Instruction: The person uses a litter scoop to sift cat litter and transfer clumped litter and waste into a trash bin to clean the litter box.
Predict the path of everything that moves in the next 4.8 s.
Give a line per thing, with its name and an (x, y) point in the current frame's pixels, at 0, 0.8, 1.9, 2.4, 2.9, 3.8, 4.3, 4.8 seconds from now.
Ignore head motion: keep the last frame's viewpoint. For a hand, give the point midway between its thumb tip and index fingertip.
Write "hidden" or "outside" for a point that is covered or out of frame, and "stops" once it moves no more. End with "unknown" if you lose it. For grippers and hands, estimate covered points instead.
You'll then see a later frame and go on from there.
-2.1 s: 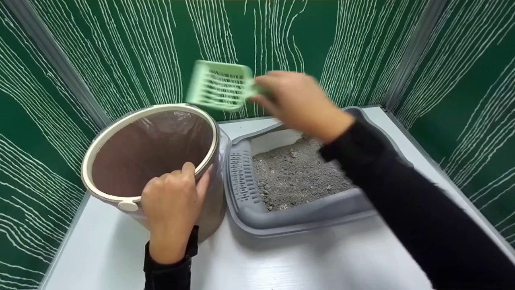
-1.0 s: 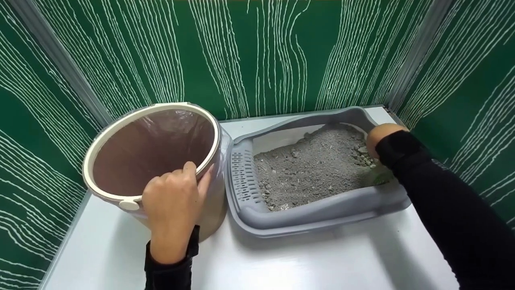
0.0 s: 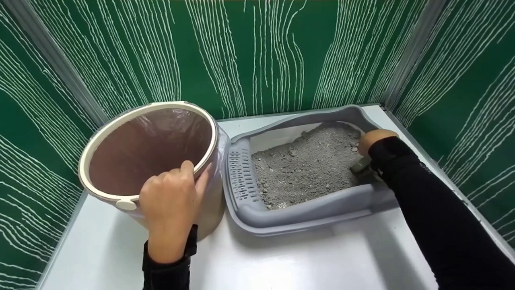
light green slotted litter scoop: (360, 168) (353, 158) hidden (343, 144) (340, 134) (331, 134) (321, 131) (323, 130)

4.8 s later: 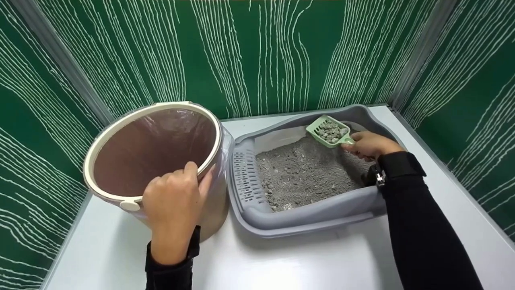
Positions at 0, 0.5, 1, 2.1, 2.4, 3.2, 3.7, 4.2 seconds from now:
light green slotted litter scoop: (329, 131) (330, 133) (325, 136) (321, 136) (321, 134) (320, 135) (325, 125) (286, 85)
right hand: (353, 147) (356, 147) (354, 151) (348, 146) (350, 145) (351, 149) (355, 135) (322, 96)

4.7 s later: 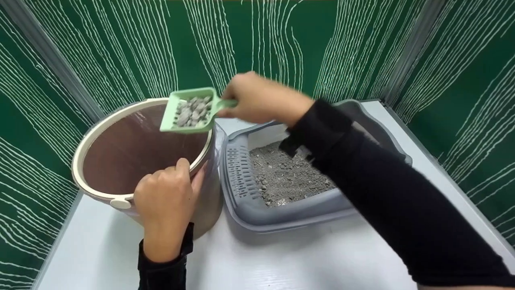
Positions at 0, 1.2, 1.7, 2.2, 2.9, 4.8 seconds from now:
light green slotted litter scoop: (191, 111) (163, 121) (298, 71) (322, 108) (347, 144) (345, 145)
right hand: (235, 116) (213, 109) (332, 80) unknown

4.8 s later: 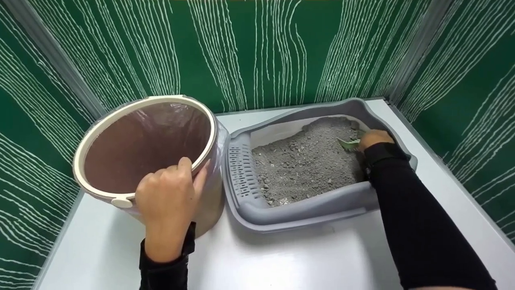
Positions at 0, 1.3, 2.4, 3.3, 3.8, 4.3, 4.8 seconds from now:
light green slotted litter scoop: (349, 144) (342, 140) (339, 125) (333, 129) (321, 128) (322, 130) (309, 108)
right hand: (377, 146) (361, 146) (358, 143) (350, 138) (345, 134) (348, 141) (337, 121)

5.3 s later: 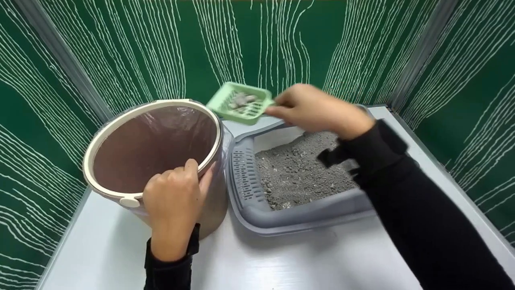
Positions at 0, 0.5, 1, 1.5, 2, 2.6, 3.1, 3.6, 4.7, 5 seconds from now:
light green slotted litter scoop: (241, 103) (191, 118) (176, 124) (248, 81) (304, 135) (353, 183) (344, 169) hidden (336, 156) (329, 148)
right hand: (278, 117) (233, 128) (230, 115) (286, 99) unknown

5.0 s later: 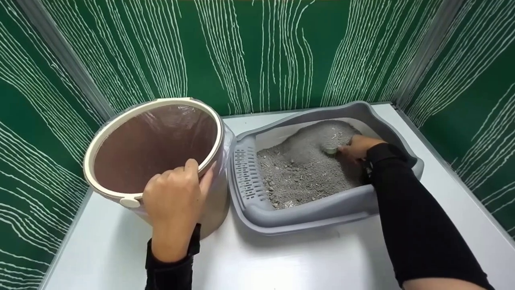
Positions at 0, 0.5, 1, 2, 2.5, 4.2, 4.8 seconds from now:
light green slotted litter scoop: (332, 147) (332, 134) (331, 134) (321, 130) (322, 129) (308, 191) (291, 165)
right hand: (355, 153) (356, 150) (356, 145) (346, 130) (341, 138) (332, 180) (314, 162)

